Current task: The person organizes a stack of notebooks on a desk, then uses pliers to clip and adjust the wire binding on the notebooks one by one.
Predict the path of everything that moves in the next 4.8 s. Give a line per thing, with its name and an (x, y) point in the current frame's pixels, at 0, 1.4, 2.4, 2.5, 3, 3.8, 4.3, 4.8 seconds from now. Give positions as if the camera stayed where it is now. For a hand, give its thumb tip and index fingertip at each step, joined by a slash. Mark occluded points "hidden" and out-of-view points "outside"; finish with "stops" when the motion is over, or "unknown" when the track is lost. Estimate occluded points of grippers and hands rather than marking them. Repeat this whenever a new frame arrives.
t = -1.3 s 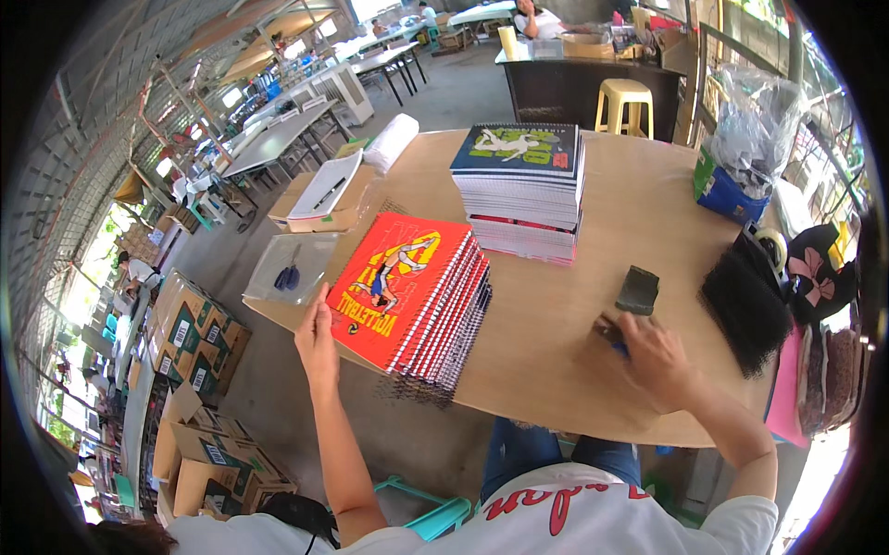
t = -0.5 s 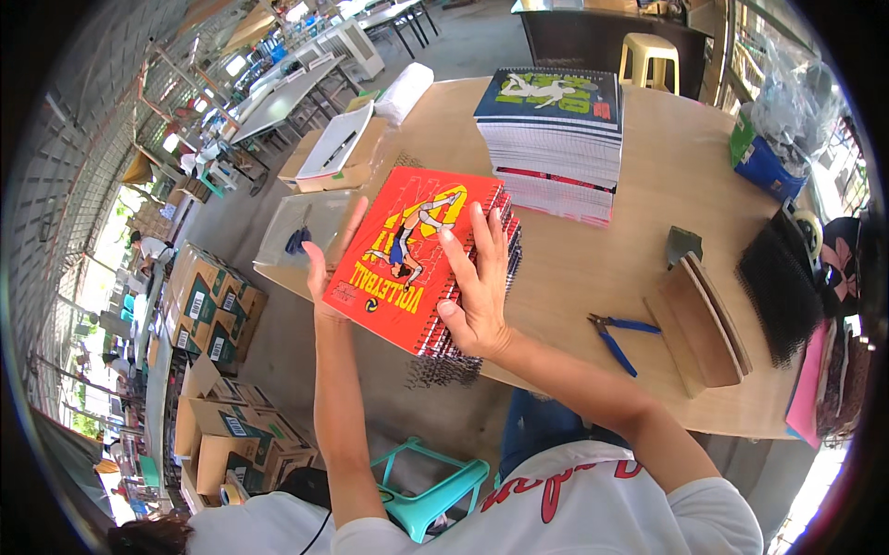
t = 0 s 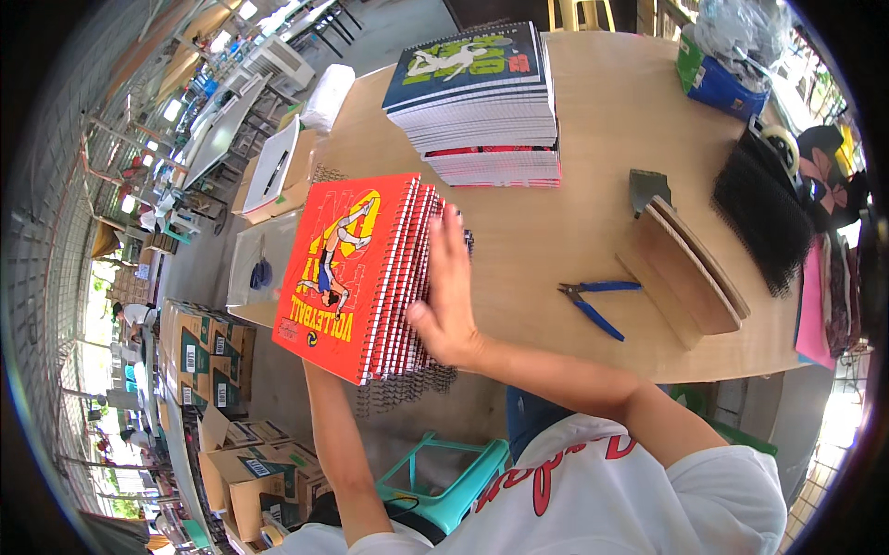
blue-handled cutting pliers: (590, 298) (590, 298) (597, 256) (530, 302) (486, 312) (465, 327) stops
stack of spiral notebooks with red volleyball cover: (368, 277) (363, 276) (362, 251) stops
right hand: (401, 307)/(440, 218) (426, 294)/(469, 253) (597, 281)/(597, 254) (538, 319)/(535, 285) (493, 326)/(493, 291) (473, 341)/(472, 307) (464, 343)/(466, 313) (464, 344)/(466, 306)

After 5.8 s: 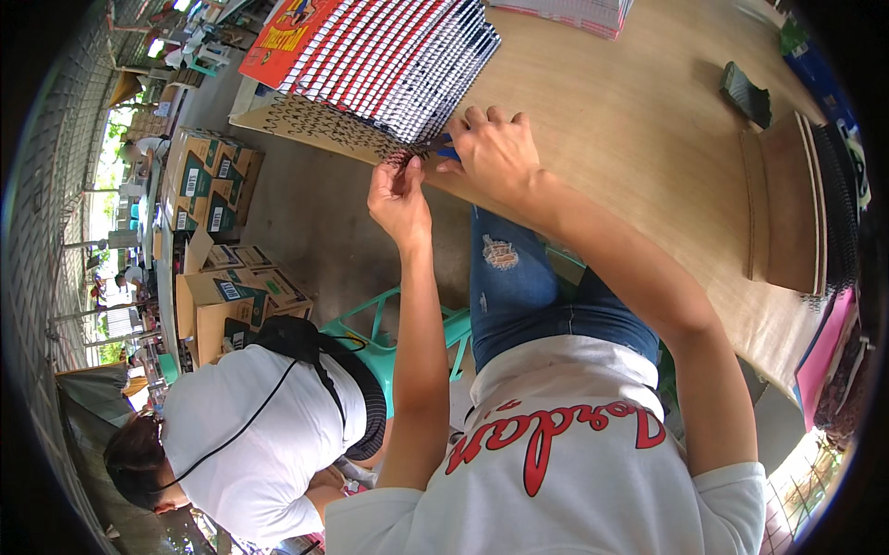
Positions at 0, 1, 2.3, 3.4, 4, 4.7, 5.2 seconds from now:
blue-handled cutting pliers: (447, 147) (447, 145) (433, 141) (436, 134) (431, 132) (430, 130) (422, 128)
bunch of black spiral wire offcuts: (400, 165) (397, 166) (394, 153) (392, 155) (394, 154) (394, 155) (371, 146)
left hand: (414, 156)/(409, 159) (407, 161)/(399, 158) (398, 151)/(390, 146) (387, 147)/(382, 144) (388, 144)/(380, 137) (390, 146)/(381, 139) (367, 136)/(364, 131)
right hand: (447, 168)/(465, 136) (443, 165)/(470, 137) (439, 158)/(457, 136) (441, 147)/(460, 123) (441, 140)/(455, 115) (443, 146)/(459, 120) (441, 141)/(447, 113)

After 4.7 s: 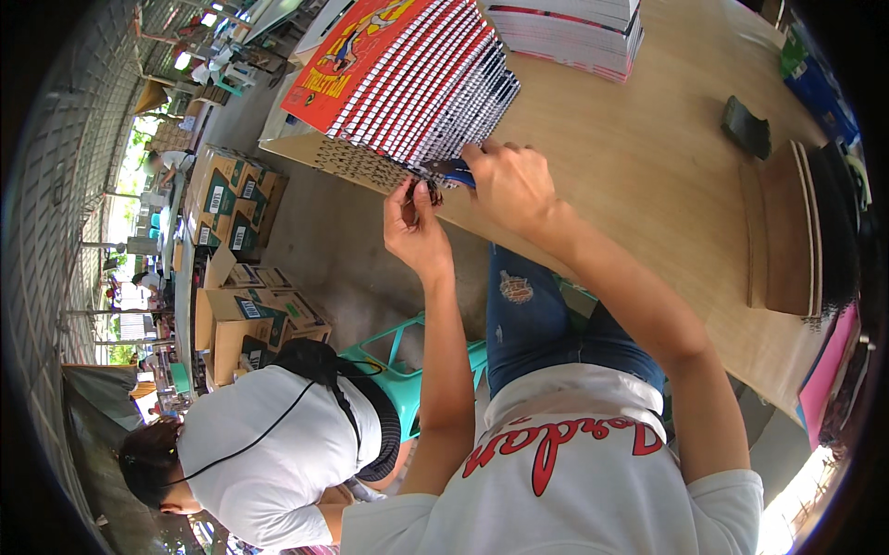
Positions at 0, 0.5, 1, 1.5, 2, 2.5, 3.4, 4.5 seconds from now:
blue-handled cutting pliers: (456, 172) (449, 171) (441, 169) (446, 167) (440, 167) (429, 164) (441, 155) (420, 156)
bunch of black spiral wire offcuts: (422, 194) (402, 186) (401, 185) (400, 186) (400, 186) (394, 185) (388, 185) (382, 177)
left hand: (419, 186)/(410, 179) (399, 176)/(396, 171) (399, 179)/(390, 172) (398, 178)/(392, 175) (399, 179)/(392, 177) (391, 176)/(382, 170) (387, 173)/(385, 179) (377, 167)/(375, 169)
right hand: (467, 187)/(481, 164) (465, 183)/(471, 158) (462, 180)/(468, 161) (468, 181)/(470, 155) (456, 176)/(462, 148) (458, 173)/(458, 148) (466, 164)/(468, 141) (434, 162)/(448, 134)

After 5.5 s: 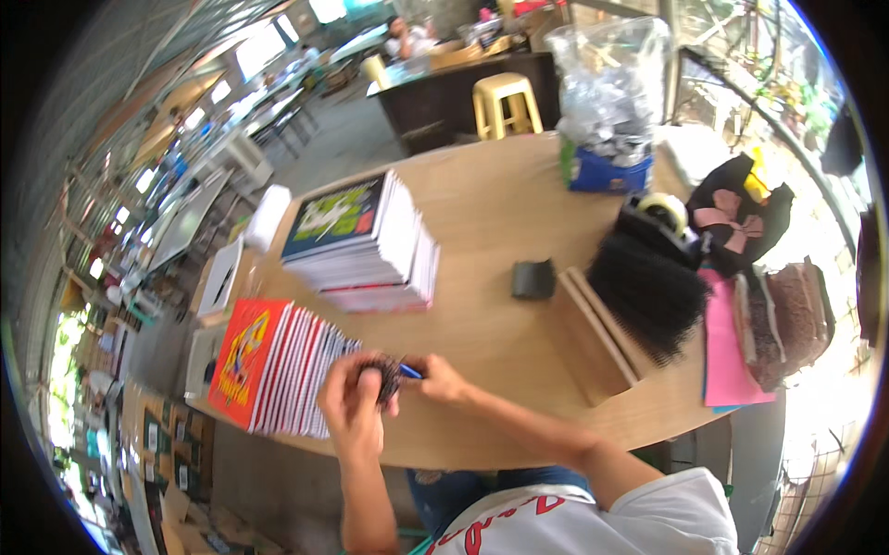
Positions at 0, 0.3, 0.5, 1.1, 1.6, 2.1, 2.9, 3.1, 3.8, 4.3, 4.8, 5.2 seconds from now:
blue-handled cutting pliers: (410, 370) (407, 372) (392, 379) (340, 402) (309, 412) (308, 415) (295, 411) (294, 411) (296, 410) (458, 341) (424, 347) (306, 430)
bunch of black spiral wire offcuts: (379, 380) (581, 63) hidden hidden hidden hidden hidden hidden hidden hidden hidden hidden
small bunch of black spiral wire offcuts: hidden hidden hidden hidden (273, 436) (271, 439) (268, 434) (267, 432) (267, 434) (569, 127) hidden hidden
left hand: (371, 370)/(371, 357) (589, 50)/(584, 51) (614, 33)/(586, 30) (276, 449)/(255, 447) (278, 434)/(271, 433) (274, 437)/(255, 431) (270, 433)/(254, 422) (266, 432)/(254, 421) (263, 437)/(255, 427) (590, 124)/(586, 111) (288, 221)/(290, 185) (249, 372)/(251, 352)
right hand: (390, 379)/(400, 376) (392, 381)/(398, 382) (403, 380)/(404, 375) (358, 408)/(345, 386) (328, 416)/(314, 395) (327, 418)/(316, 400) (317, 413)/(307, 396) (320, 410)/(313, 396) (306, 411)/(305, 393) (454, 317)/(432, 327) (418, 356)/(413, 334) (315, 445)/(305, 409)

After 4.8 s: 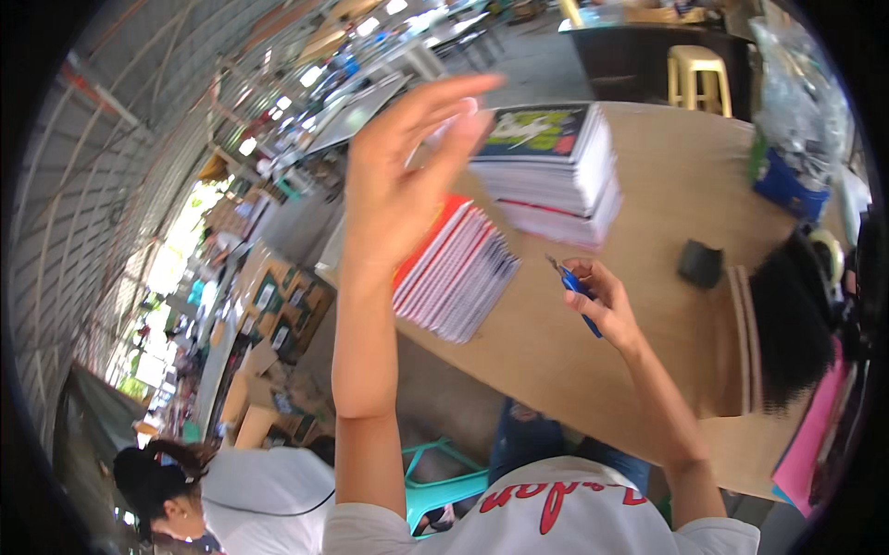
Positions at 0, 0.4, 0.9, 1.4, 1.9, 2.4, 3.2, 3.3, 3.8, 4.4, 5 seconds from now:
blue-handled cutting pliers: (574, 287) (429, 330) (425, 324) (430, 344) (434, 324) (431, 328) (434, 333) (439, 334) (438, 336) (454, 337) (450, 339)
left hand: (489, 115)/(490, 85) (393, 262)/(399, 245) (393, 265)/(399, 246) stops
right hand: (566, 295)/(567, 271) (432, 348)/(437, 311) (425, 341)/(431, 308) (421, 346)/(432, 321) (433, 335)/(442, 314) (423, 345)/(436, 327) (435, 346)/(446, 317) (434, 343)/(444, 328) (436, 346)/(447, 339) (444, 347)/(456, 337) (447, 350)/(460, 328)

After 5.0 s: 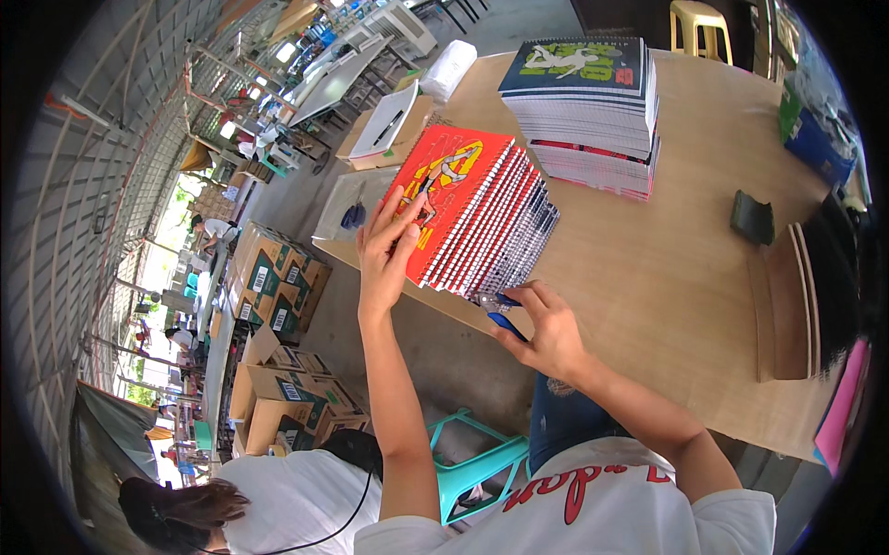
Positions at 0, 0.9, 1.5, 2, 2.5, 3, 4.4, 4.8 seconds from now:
right hand: (498, 323)/(512, 295) (499, 331)/(515, 301) (508, 325)/(519, 301) (508, 323)/(519, 300) (513, 323)/(523, 298) (512, 329)/(521, 305) (518, 323)/(527, 301) (517, 317)/(527, 323)

